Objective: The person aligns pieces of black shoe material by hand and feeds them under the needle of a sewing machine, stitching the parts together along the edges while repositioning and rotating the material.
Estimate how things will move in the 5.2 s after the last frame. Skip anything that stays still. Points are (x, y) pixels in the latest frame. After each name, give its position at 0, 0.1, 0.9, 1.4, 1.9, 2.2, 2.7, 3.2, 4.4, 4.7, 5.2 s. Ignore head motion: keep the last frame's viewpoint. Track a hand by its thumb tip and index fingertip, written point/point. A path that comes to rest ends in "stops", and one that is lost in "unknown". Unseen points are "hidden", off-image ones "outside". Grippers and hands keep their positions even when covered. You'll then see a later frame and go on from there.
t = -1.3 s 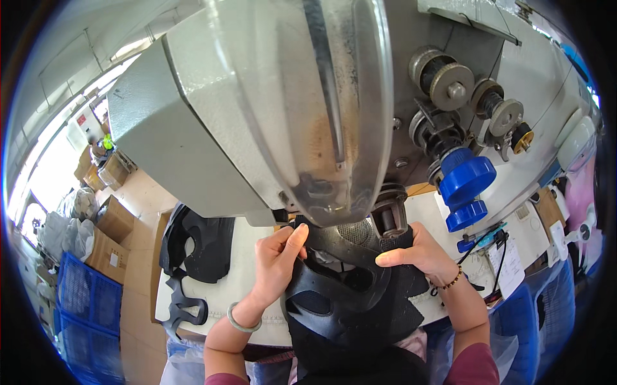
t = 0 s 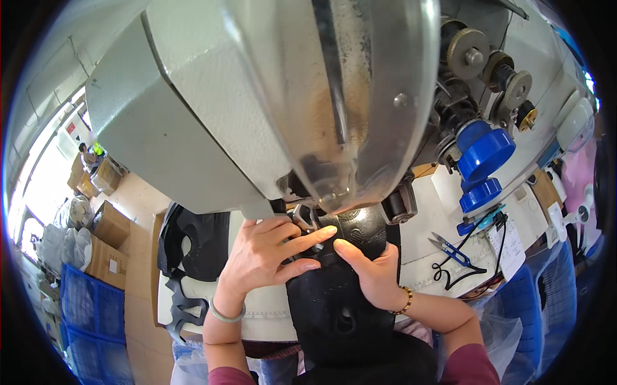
black mesh shoe upper: (339, 255) (336, 254) (328, 247) (332, 248) (334, 252) (338, 250) (333, 244) (330, 243) (317, 249) stops
left hand: (325, 271)/(325, 231) (321, 275)/(324, 234) (308, 242)/(316, 220) (305, 244)/(314, 223) (314, 247)/(318, 227) (314, 250)/(320, 219) (311, 242)/(319, 227) (303, 250)/(318, 231) (288, 246)/(314, 227) (286, 245)/(312, 227) (292, 248)/(307, 234)
right hand: (338, 246)/(335, 237) (334, 244)/(331, 235) (333, 230)/(330, 232) (332, 261)/(332, 267) (344, 247)/(345, 270) (350, 239)/(351, 256) (373, 220)/(365, 230) (322, 263)/(315, 253) (320, 261)/(316, 262) (321, 256)/(317, 260) (321, 269)/(327, 299)

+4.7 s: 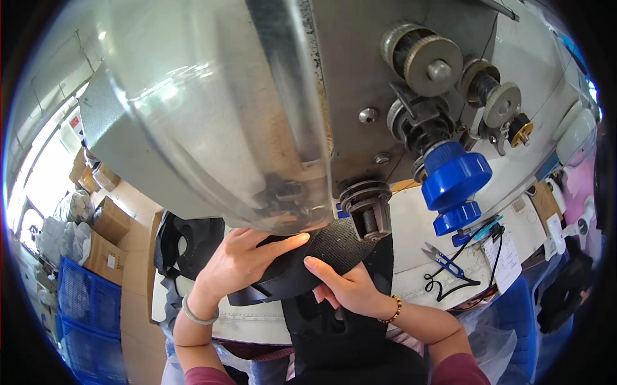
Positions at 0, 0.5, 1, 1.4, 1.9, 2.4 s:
black mesh shoe upper: (304, 254) (305, 257) (315, 269) (333, 274) (325, 260) (318, 254)
left hand: (276, 250)/(301, 234) (282, 254)/(296, 241) (301, 260)/(312, 239) (312, 256)/(310, 228) (304, 263)/(316, 239) (315, 266)/(324, 260)
right hand: (310, 263)/(306, 266) (309, 275)/(315, 305) (324, 274)/(321, 286) (342, 249)/(334, 249) (356, 229)/(349, 238) (379, 234)/(391, 245)

